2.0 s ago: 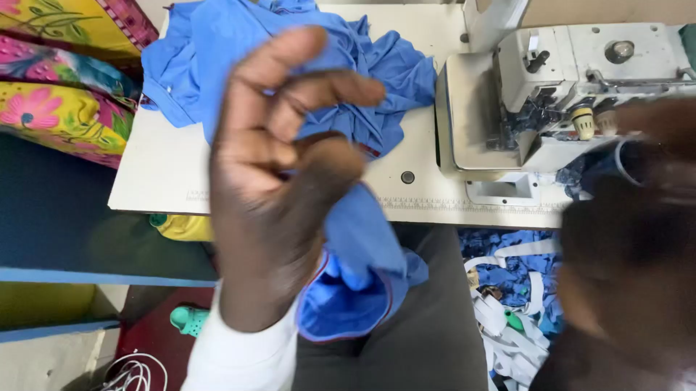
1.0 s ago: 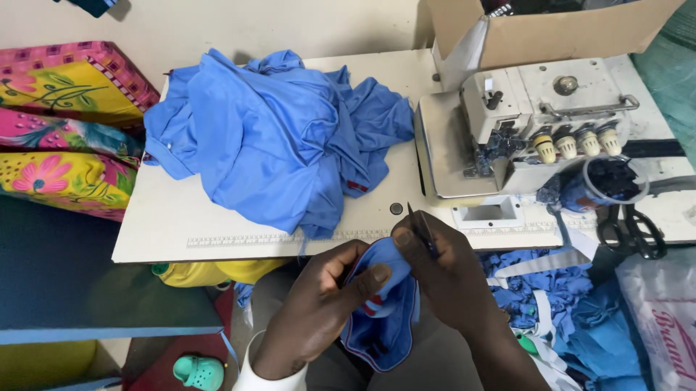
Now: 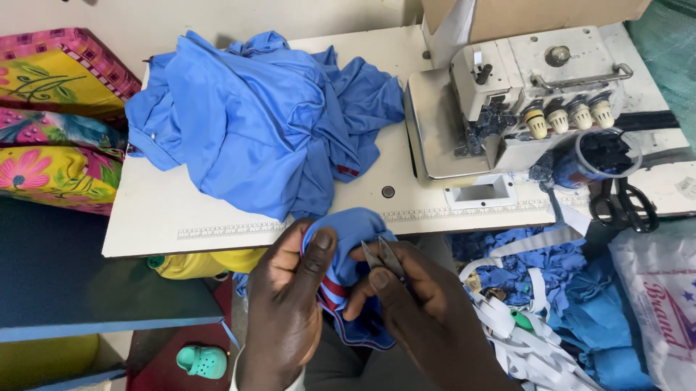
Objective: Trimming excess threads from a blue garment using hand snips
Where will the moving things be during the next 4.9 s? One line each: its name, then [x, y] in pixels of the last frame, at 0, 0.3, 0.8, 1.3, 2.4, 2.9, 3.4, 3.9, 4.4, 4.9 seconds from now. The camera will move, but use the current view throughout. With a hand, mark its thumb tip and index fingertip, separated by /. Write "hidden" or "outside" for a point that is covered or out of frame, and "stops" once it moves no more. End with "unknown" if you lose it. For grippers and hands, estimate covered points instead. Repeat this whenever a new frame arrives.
blue garment with red trim: [350, 266] [347, 269] [342, 277] [342, 296] [333, 293] [330, 297] [329, 300] [341, 292] [351, 305] [360, 313]
metal thread snips: [388, 263] [385, 263] [380, 270] [399, 247] [362, 286] [363, 287] [362, 287] [376, 277] [393, 250] [386, 230]
left hand: [328, 231]/[336, 252] [323, 234]/[323, 258] [304, 241]/[319, 244] [281, 238]/[279, 221] [307, 254]/[301, 244] [308, 257]/[305, 262] [310, 258]/[302, 250] [326, 257]/[325, 250] [313, 252]/[311, 241] [348, 273]/[339, 266]
right hand: [375, 268]/[350, 258] [374, 269]/[351, 259] [366, 277]/[341, 264] [375, 254]/[391, 276] [347, 297]/[323, 285] [346, 299]/[319, 281] [347, 297]/[317, 284] [353, 278]/[344, 302] [377, 253]/[375, 275] [368, 236]/[378, 253]

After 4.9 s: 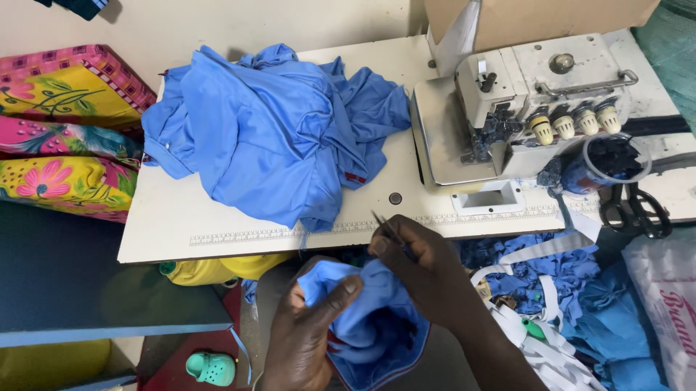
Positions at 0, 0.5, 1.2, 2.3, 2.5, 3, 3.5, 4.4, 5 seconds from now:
blue garment with red trim: [368, 317] [339, 292] [336, 293] [339, 291] [340, 290] [341, 286] [333, 285] stops
metal thread snips: [393, 236] [374, 292] [363, 293] [362, 292] [362, 291] [365, 279] [365, 280] [364, 288] [361, 286]
left hand: [356, 278]/[347, 271] [321, 257]/[308, 235] [320, 261]/[318, 258] [324, 270]/[313, 266] [325, 269]/[317, 266] [324, 272]/[314, 266] [308, 267]/[304, 266] [304, 281]/[292, 274] [307, 280]/[299, 274]
right hand: [375, 242]/[385, 259] [363, 293]/[340, 295] [346, 304]/[319, 283] [348, 304]/[318, 287] [350, 304]/[323, 293] [353, 287]/[324, 295] [353, 288]/[326, 270] [354, 297]/[316, 284] [349, 298]/[322, 285]

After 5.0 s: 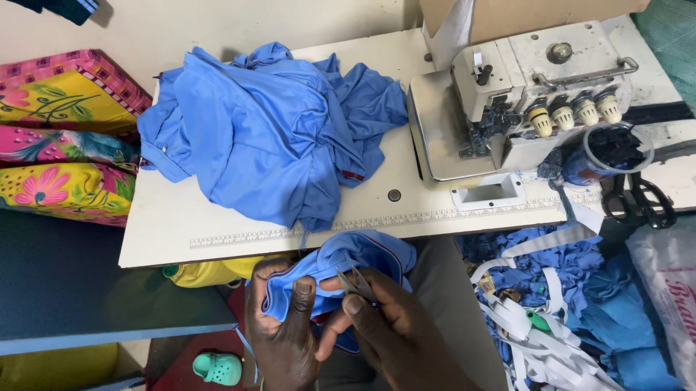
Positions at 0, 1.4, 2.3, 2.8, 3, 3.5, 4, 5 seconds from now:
blue garment with red trim: [329, 282] [355, 311] [331, 295] [331, 297] [331, 297] [330, 297] [339, 288] [342, 284]
metal thread snips: [359, 287] [393, 240] [361, 299] [363, 302] [362, 301] [361, 301] [362, 300] [364, 276]
left hand: [304, 282]/[297, 276] [339, 278]/[327, 254] [308, 271]/[312, 258] [308, 273]/[308, 254] [308, 271]/[305, 251] [309, 270]/[312, 253] [328, 274]/[310, 250] [328, 270]/[319, 252]
right hand: [346, 299]/[320, 287] [371, 243]/[388, 279] [351, 308]/[321, 297] [353, 312]/[320, 297] [353, 311]/[321, 294] [351, 310]/[321, 300] [352, 312]/[325, 312] [359, 289]/[337, 298]

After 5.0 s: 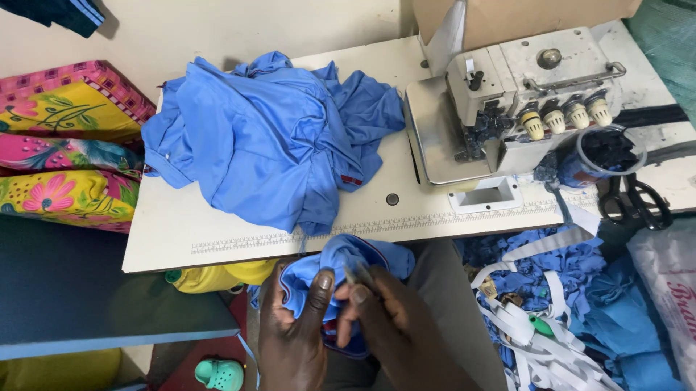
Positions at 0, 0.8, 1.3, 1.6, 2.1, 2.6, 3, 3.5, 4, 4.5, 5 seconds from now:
blue garment with red trim: [339, 285] [327, 290] [326, 291] [325, 291] [327, 292] [328, 295] [342, 309] [354, 326] [360, 329] [340, 308] [328, 298]
metal thread snips: [361, 277] [366, 291] [363, 292] [362, 292] [363, 293] [356, 298] [409, 266] [374, 262] [388, 256] [395, 282] [357, 306]
left hand: [325, 271]/[317, 254] [305, 272]/[297, 249] [304, 274]/[297, 257] [303, 274]/[294, 252] [305, 276]/[299, 261] [310, 278]/[307, 267] [317, 284]/[314, 273] [348, 301]/[332, 280] [341, 286]/[341, 271] [329, 276]/[314, 262] [316, 275]/[300, 278]
right hand: [355, 289]/[335, 299] [351, 302]/[329, 297] [352, 303]/[328, 299] [352, 304]/[327, 299] [352, 303]/[329, 300] [345, 307]/[335, 336] [360, 283]/[382, 266] [372, 283]/[359, 272] [364, 268]/[377, 279] [389, 278]/[363, 283] [350, 317]/[323, 313]

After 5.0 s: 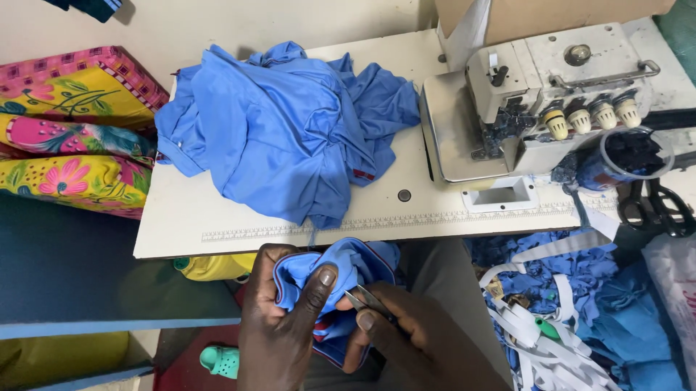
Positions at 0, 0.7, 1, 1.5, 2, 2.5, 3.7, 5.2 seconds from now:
blue garment with red trim: [339, 293] [340, 293] [340, 293] [341, 292] [340, 292] [346, 293] [358, 315] [338, 305]
metal thread snips: [370, 302] [371, 301] [371, 301] [371, 300] [370, 300] [376, 294] [415, 249] [372, 303]
left hand: [328, 269]/[311, 272] [327, 272]/[311, 274] [329, 272]/[310, 274] [328, 273]/[312, 271] [328, 273]/[313, 269] [338, 278]/[318, 279] [346, 289]/[337, 279] [329, 275]/[323, 277]
right hand: [363, 314]/[334, 308] [363, 312]/[333, 304] [365, 316]/[336, 307] [364, 314]/[335, 308] [364, 313]/[339, 311] [365, 300]/[352, 336] [392, 246]/[380, 236] [361, 312]/[336, 327]

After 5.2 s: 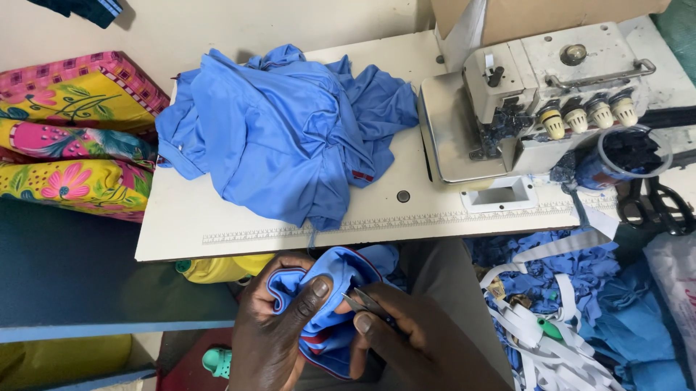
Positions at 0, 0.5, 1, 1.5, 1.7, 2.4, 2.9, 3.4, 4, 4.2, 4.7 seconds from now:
blue garment with red trim: [335, 306] [343, 308] [347, 312] [350, 308] [344, 306] [338, 304] [339, 303] [344, 301] [361, 297] [357, 293] [346, 288]
metal thread snips: [369, 304] [374, 304] [380, 269] [401, 253] [402, 270] [366, 299] [367, 300] [384, 275] [410, 231] [428, 237] [377, 291]
left hand: [326, 277]/[320, 278] [344, 286]/[330, 287] [333, 279]/[313, 298] [333, 270]/[313, 282] [329, 268]/[310, 281] [331, 273]/[311, 282] [331, 273]/[311, 284] [331, 267]/[311, 279] [352, 276]/[322, 280] [347, 269]/[315, 277] [342, 270]/[307, 285]
right hand: [357, 313]/[333, 328] [355, 311]/[360, 348] [359, 291]/[352, 258] [379, 255]/[371, 252] [393, 279]/[371, 273] [357, 309]/[332, 311] [356, 302]/[355, 340] [362, 283]/[358, 285] [387, 235]/[392, 259] [409, 229]/[396, 226] [365, 302]/[343, 302]

